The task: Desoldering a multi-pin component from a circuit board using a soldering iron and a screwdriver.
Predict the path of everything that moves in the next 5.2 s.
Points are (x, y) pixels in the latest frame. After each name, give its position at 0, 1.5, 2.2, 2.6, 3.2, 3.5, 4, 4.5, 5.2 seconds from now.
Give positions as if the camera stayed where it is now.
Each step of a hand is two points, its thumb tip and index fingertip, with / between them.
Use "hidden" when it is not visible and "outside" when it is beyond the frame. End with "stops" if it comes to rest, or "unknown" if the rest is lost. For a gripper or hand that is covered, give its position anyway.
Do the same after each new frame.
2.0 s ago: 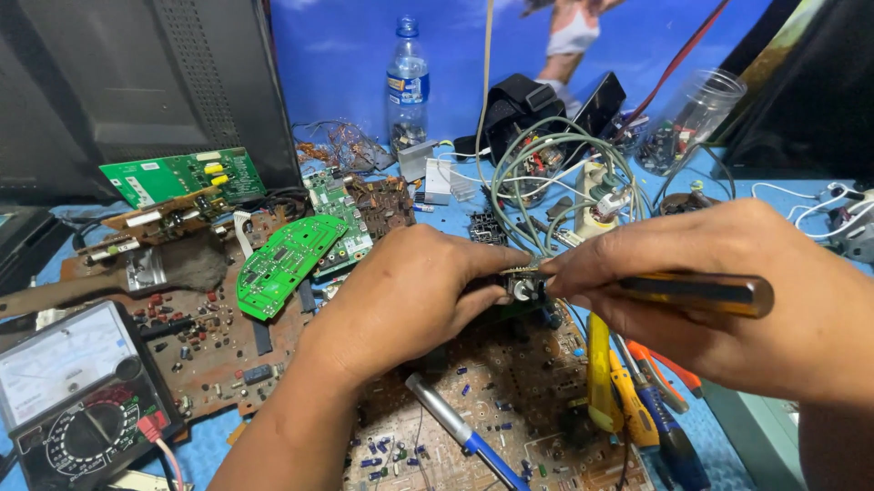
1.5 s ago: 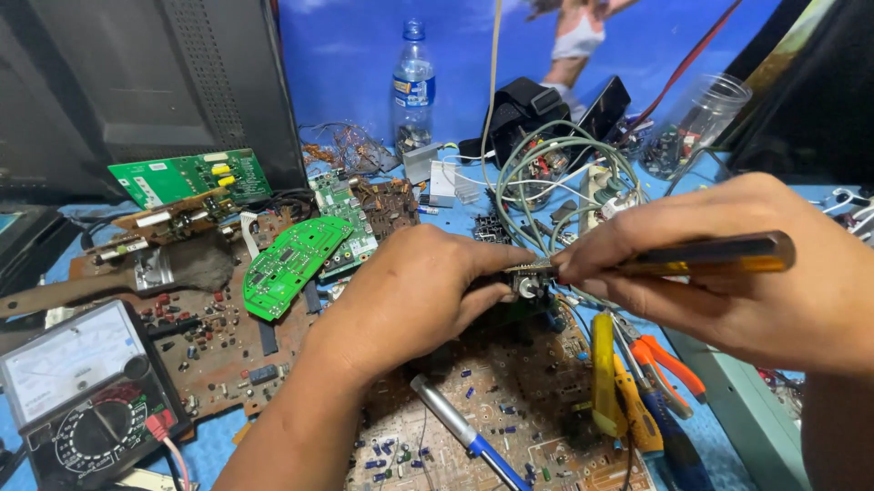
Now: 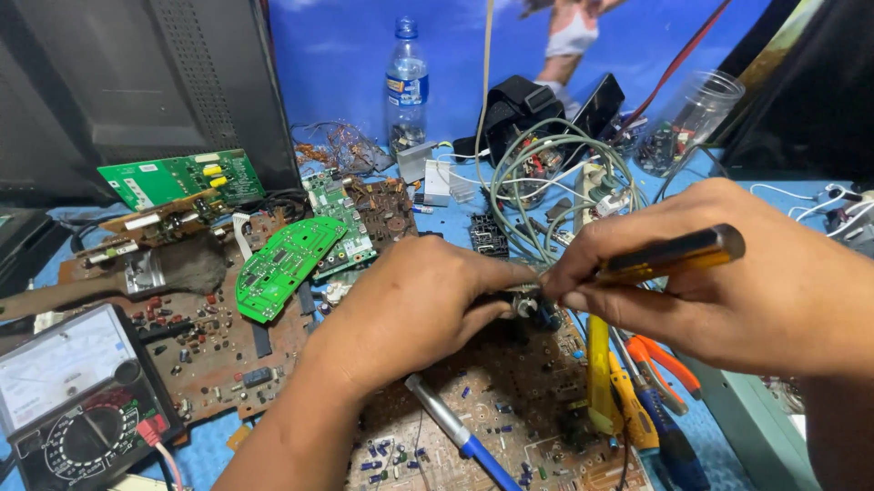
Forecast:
amber and black screwdriver: (625, 269) (650, 270) (674, 286) (654, 306) (645, 312) (643, 313) (631, 277) (631, 263) (720, 256)
left hand: (506, 311)/(541, 274) (502, 307)/(531, 269) (505, 303)/(534, 265) (503, 302)/(529, 264) (500, 298)/(526, 263) (500, 299)/(527, 261) (497, 302)/(529, 267) (499, 304)/(531, 269) (502, 299)/(530, 260)
right hand: (577, 299)/(558, 293) (597, 301)/(572, 288) (608, 306)/(584, 289) (599, 324)/(580, 303) (599, 327)/(569, 301) (599, 324)/(569, 299) (585, 298)/(551, 288) (576, 294)/(552, 289) (625, 276)/(604, 269)

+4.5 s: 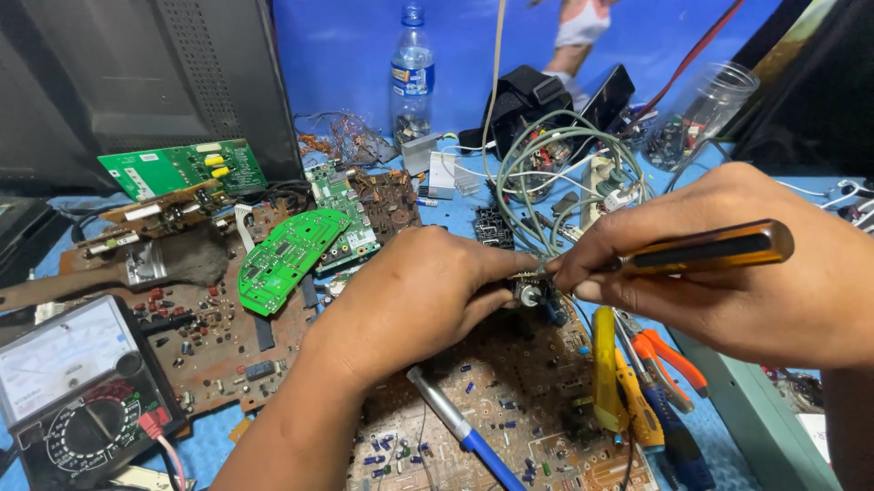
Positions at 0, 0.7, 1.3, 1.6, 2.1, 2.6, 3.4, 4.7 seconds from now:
amber and black screwdriver: (649, 261) (745, 256) (676, 316) (599, 317) (590, 322) (588, 312) (655, 246) (604, 319)
large green and yellow circuit board with RCA jacks: (524, 286) (531, 281) (536, 277) (527, 280) (526, 283) (526, 283) (521, 261) (505, 385)
left hand: (509, 300)/(542, 264) (512, 295)/(541, 255) (517, 292)/(540, 251) (511, 292)/(538, 251) (515, 294)/(543, 254) (515, 293)/(536, 247) (532, 257)/(528, 210) (437, 281)/(452, 242)
right hand: (591, 292)/(565, 286) (644, 275)/(621, 267) (603, 307)/(613, 275) (542, 310)/(560, 270) (536, 310)/(548, 285) (546, 304)/(554, 259) (574, 244)/(629, 205) (567, 320)/(575, 303)

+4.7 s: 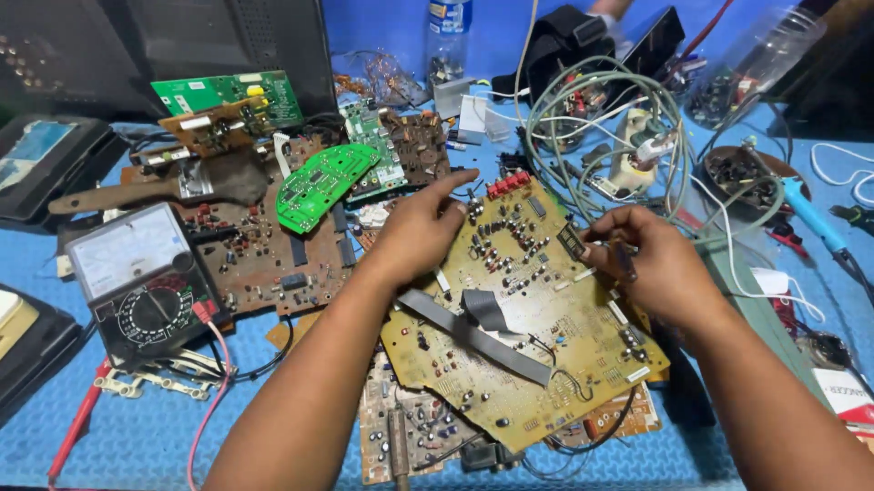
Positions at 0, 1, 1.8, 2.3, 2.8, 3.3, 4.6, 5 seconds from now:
amber and black screwdriver: (621, 254) (529, 222) (506, 223) (513, 224) (660, 152) (711, 177) (755, 336) (739, 338)
large green and yellow circuit board with RCA jacks: (516, 311) (513, 315) (511, 317) (504, 301) (545, 251) (542, 204) (671, 262) (661, 264)
left hand: (458, 206)/(475, 171) (478, 203)/(471, 203) (480, 204)/(474, 201) (479, 205)/(479, 181) (439, 152)/(439, 116) (528, 218)/(541, 152) (679, 325)/(717, 282) (674, 332)/(717, 289)
right hand: (584, 253)/(594, 239) (536, 224)/(520, 208) (535, 238)/(521, 228) (525, 236)/(519, 219) (592, 175)/(605, 152) (659, 180)/(659, 127) (756, 317)/(737, 352) (735, 325)/(712, 334)

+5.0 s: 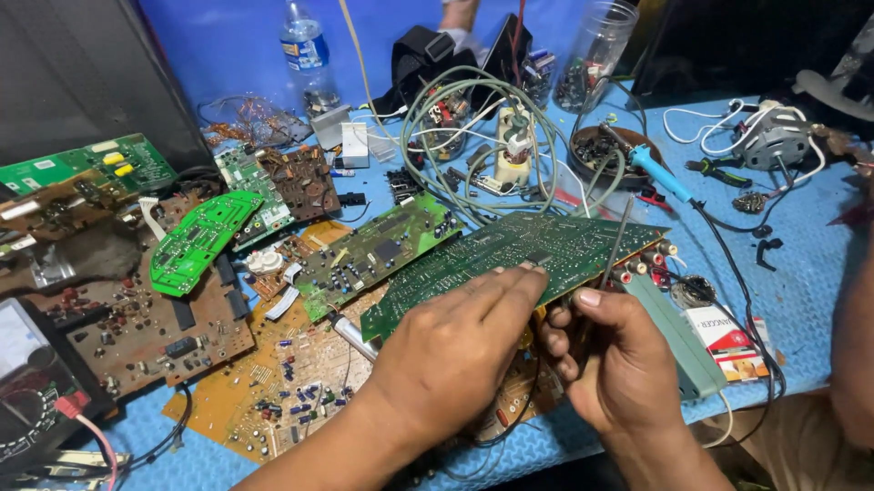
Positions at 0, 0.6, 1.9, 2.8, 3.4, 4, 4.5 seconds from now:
amber and black screwdriver: (593, 311) (587, 315) (495, 308) (493, 302) (501, 353) (517, 293) (520, 315)
large green and yellow circuit board with RCA jacks: (508, 262) (501, 269) (412, 261) (404, 259) (390, 265) (380, 261) (380, 265)
left hand: (514, 324)/(541, 277) (517, 353)/(532, 301) (428, 329)/(446, 296) (422, 316)/(442, 290) (397, 330)/(385, 282) (400, 360)/(335, 360) (417, 327)/(434, 321)
right hand: (587, 300)/(573, 312) (573, 319)/(553, 340) (480, 311)/(468, 327) (480, 308)/(465, 320) (501, 327)/(498, 324) (476, 301)/(481, 250) (473, 327)/(487, 286)

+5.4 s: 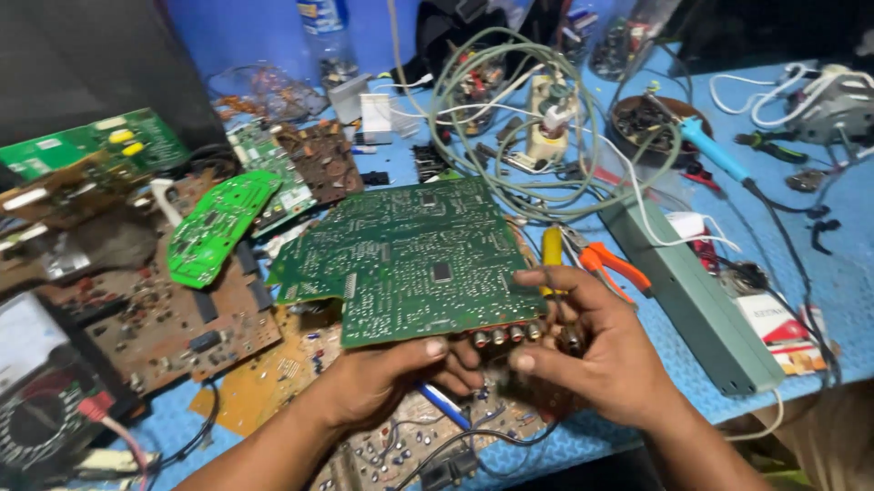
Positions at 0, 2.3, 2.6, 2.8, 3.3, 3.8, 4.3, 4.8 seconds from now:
amber and black screwdriver: (571, 331) (481, 312) stops
large green and yellow circuit board with RCA jacks: (410, 262) (396, 264) (381, 259) (379, 259) (370, 285) (368, 289) stops
light blue soldering iron: (694, 131) hidden (648, 151) (455, 206) (363, 299) (358, 314) (348, 328) (365, 319)
left hand: (444, 345)/(475, 356) (421, 355)/(427, 381) (415, 346)/(438, 340) (402, 342)/(416, 339) (375, 374)/(398, 365) (370, 378)/(395, 374) (373, 380)/(396, 378) (377, 378)/(402, 376)

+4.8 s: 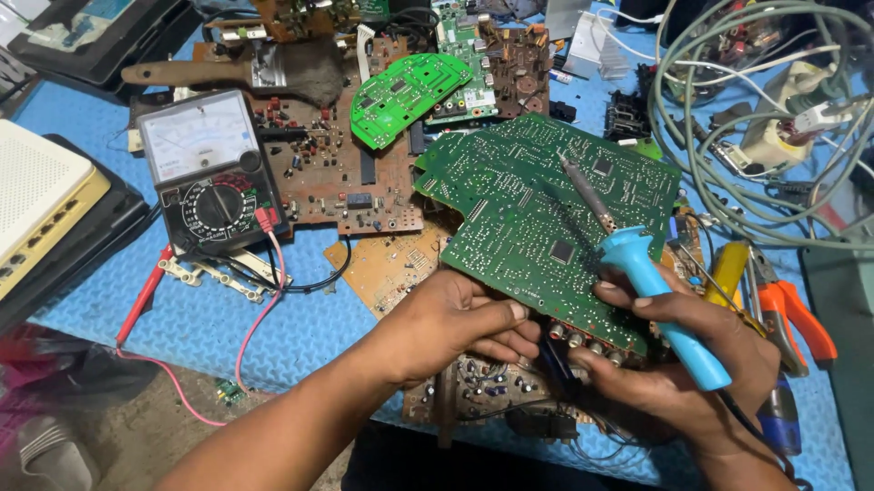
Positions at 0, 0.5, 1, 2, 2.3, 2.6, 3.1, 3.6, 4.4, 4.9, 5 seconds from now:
large green and yellow circuit board with RCA jacks: (553, 225) (556, 222) (559, 222) (555, 221) (554, 219) (557, 218) (569, 219) (567, 219) (566, 220) (567, 222) (571, 225)
light blue soldering iron: (625, 250) (635, 247) (640, 245) (646, 239) (648, 251) (801, 267) (706, 354) (687, 362) (683, 371) (696, 367) (730, 310)
left hand: (525, 312)/(542, 321) (529, 312)/(542, 317) (532, 313)/(541, 320) (534, 308)/(544, 324) (520, 324)/(532, 331) (510, 346)/(519, 339) stops
right hand: (579, 362)/(637, 306) (581, 349)/(650, 301) (590, 347)/(662, 301) (596, 346)/(667, 297) (639, 394)/(682, 304) (840, 378)/(785, 345) (829, 366)/(774, 347) (803, 370)/(749, 354) (779, 403)/(742, 371) (819, 414)/(780, 368) (787, 419)/(791, 371)

